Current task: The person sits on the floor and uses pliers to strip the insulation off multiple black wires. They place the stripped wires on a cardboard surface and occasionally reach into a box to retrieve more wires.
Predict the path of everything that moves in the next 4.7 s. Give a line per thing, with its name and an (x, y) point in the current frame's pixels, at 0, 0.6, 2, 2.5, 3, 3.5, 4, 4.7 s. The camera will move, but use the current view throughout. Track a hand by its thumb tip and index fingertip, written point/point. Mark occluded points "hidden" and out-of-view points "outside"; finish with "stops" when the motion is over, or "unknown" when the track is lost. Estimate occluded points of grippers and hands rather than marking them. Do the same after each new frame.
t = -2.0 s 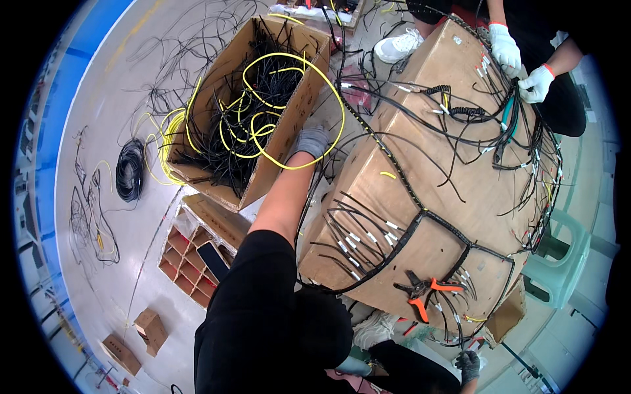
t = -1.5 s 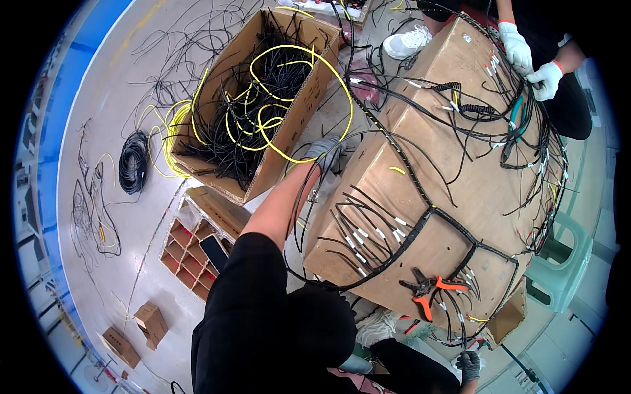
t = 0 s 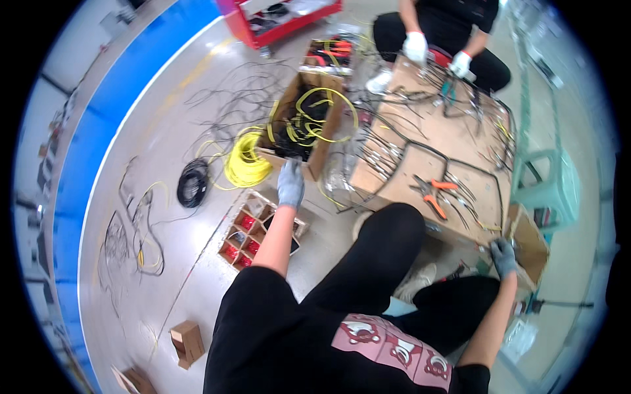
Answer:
orange-handled wire stripping pliers: (430, 190) (430, 190) (421, 261) (478, 227) (541, 194) (553, 226) (544, 220) (541, 221)
left hand: (297, 167)/(296, 163) (356, 213)/(352, 200) (444, 264)/(439, 253) (461, 188)/(452, 190) (462, 182)/(466, 173) (395, 252)/(391, 248) (386, 249)/(366, 231) (382, 247)/(382, 239)
right hand: (492, 244)/(492, 245) (482, 245)/(483, 242) (442, 276)/(462, 251) (487, 245)/(501, 226) (533, 192)/(533, 189) (548, 217)/(547, 207) (545, 219)/(541, 211) (544, 214)/(540, 204)

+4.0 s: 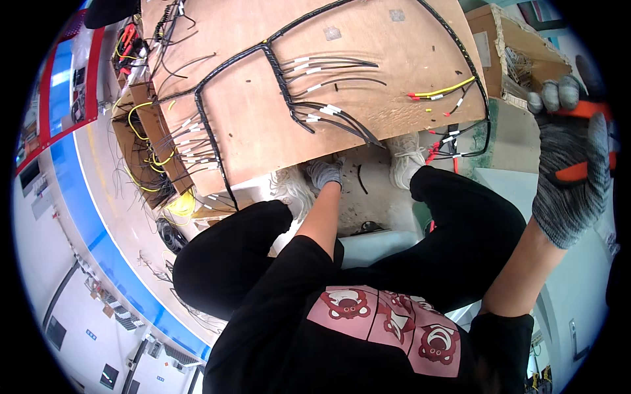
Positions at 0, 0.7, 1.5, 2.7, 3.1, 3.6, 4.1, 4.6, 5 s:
orange-handled wire stripping pliers: (590, 118) (577, 123) hidden (577, 51) (500, 17) (406, 18) (361, 36) (351, 35) (352, 36)
black wire harness with white labels: (279, 76) (279, 76) (279, 76) (273, 57) (275, 51) (276, 53) (258, 62) (250, 62) (250, 62)
left hand: (341, 158)/(308, 155) (338, 158)/(332, 147) (346, 192)/(348, 185) (343, 61)/(344, 47) (336, 63)/(333, 54) (337, 49)/(336, 43) (309, 35)/(316, 33) (298, 35)/(308, 33) (300, 35)/(310, 34)
right hand: (595, 127)/(571, 75) (595, 116)/(564, 54) (606, 131)/(573, 48) (553, 56)/(551, 29) (478, 44)/(479, 20) (405, 45)/(411, 26) (390, 59)/(398, 24) (383, 60)/(391, 19) (382, 60)/(389, 23)

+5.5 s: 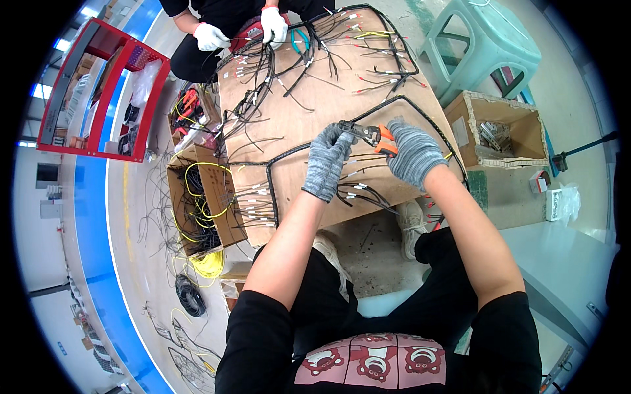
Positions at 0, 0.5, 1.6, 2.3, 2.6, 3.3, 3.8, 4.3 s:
orange-handled wire stripping pliers: (376, 137) (373, 136) (348, 144) (384, 141) (386, 138) (398, 147) (369, 143) (372, 141)
black wire harness with white labels: (314, 147) (315, 147) (324, 154) (329, 150) (329, 155) (316, 156) (308, 155) (309, 153)
left hand: (349, 133)/(354, 132) (347, 132)/(351, 131) (355, 155)/(357, 153) (364, 143)/(362, 136) (365, 164)/(364, 160) (354, 146)/(355, 144) (345, 141)/(348, 136) (348, 137)/(349, 137)
right hand: (395, 152)/(398, 135) (394, 151)/(396, 136) (376, 144)/(365, 129) (390, 158)/(390, 150) (382, 156)/(386, 149) (413, 164)/(418, 143) (384, 157)/(389, 134) (388, 157)/(392, 130)

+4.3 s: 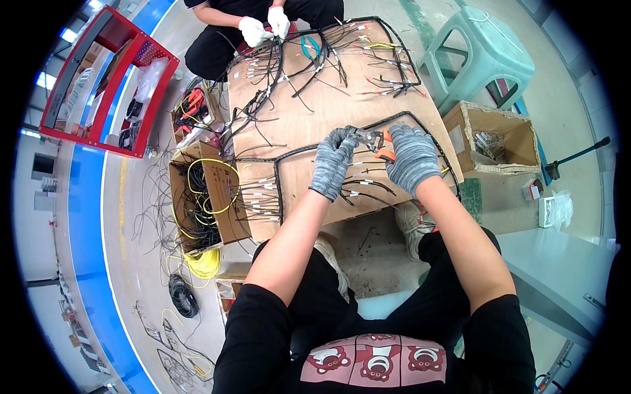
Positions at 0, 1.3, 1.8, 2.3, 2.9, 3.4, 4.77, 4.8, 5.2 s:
orange-handled wire stripping pliers: (377, 142) (381, 145) (352, 133) (402, 105) (362, 139) (454, 121) (416, 109) (417, 109) (378, 144)
left hand: (355, 138)/(356, 137) (356, 135)/(357, 136) (356, 150)/(356, 145) (363, 153)/(359, 150) (365, 153)/(363, 145) (363, 153)/(361, 150) (361, 147)/(362, 145) (359, 145)/(360, 143) (354, 141)/(355, 140)
right hand: (391, 157)/(395, 132) (381, 166)/(383, 158) (372, 146)/(367, 122) (403, 116)/(403, 96) (377, 155)/(375, 129) (451, 122)/(449, 115) (399, 124)/(406, 114) (405, 121)/(412, 110) (396, 154)/(395, 135)

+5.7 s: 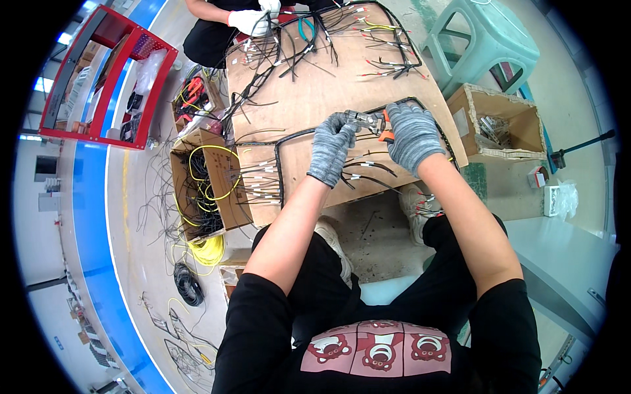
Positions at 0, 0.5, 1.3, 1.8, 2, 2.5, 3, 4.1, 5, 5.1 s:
orange-handled wire stripping pliers: (379, 124) (379, 124) (366, 112) (399, 98) (459, 97) (405, 131) (387, 124) (402, 108) (390, 124) (384, 131)
left hand: (354, 123)/(356, 123) (354, 122)/(356, 122) (361, 127)/(362, 127) (364, 128)/(364, 128) (361, 129)/(362, 127) (362, 124)/(361, 123) (360, 138)/(358, 130) (366, 126)/(366, 126) (356, 124)/(357, 124) (356, 123)/(357, 123)
right hand: (394, 133)/(394, 116) (396, 136)/(395, 120) (375, 126)/(372, 105) (398, 109)/(403, 92) (450, 99)/(454, 87) (404, 148)/(407, 143) (394, 137)/(398, 119) (394, 127)/(401, 113) (403, 137)/(404, 120) (398, 142)/(399, 123)

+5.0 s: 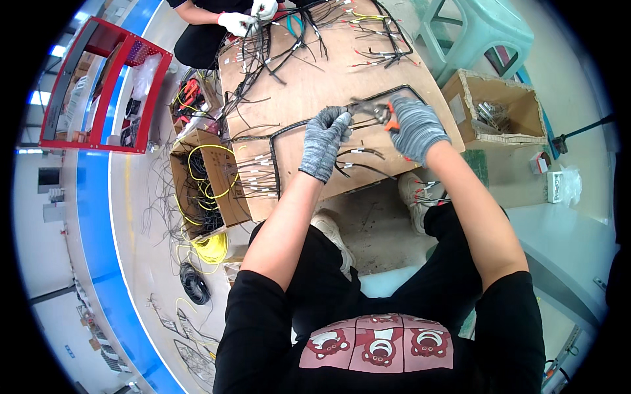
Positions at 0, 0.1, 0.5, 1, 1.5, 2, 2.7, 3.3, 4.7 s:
orange-handled wire stripping pliers: (383, 112) (377, 120) (376, 119) (375, 119) (376, 120) (376, 122) (356, 114) (367, 107) (392, 133)
black wire harness with white labels: (313, 123) (311, 124) (313, 123) (315, 122) (313, 123) (314, 122) (323, 123) (329, 118) (328, 132)
left hand: (348, 114)/(348, 114) (347, 113)/(348, 113) (350, 118)/(351, 118) (351, 118)/(352, 116) (352, 118)/(352, 116) (351, 117)/(352, 117) (358, 123)/(357, 123) (366, 119)/(364, 116) (375, 154)/(368, 143)
right hand: (396, 125)/(396, 108) (391, 130)/(392, 111) (392, 129)/(390, 104) (391, 130)/(390, 111) (394, 130)/(390, 108) (392, 133)/(391, 114) (373, 119)/(364, 103) (376, 119)/(377, 93) (380, 150)/(389, 133)

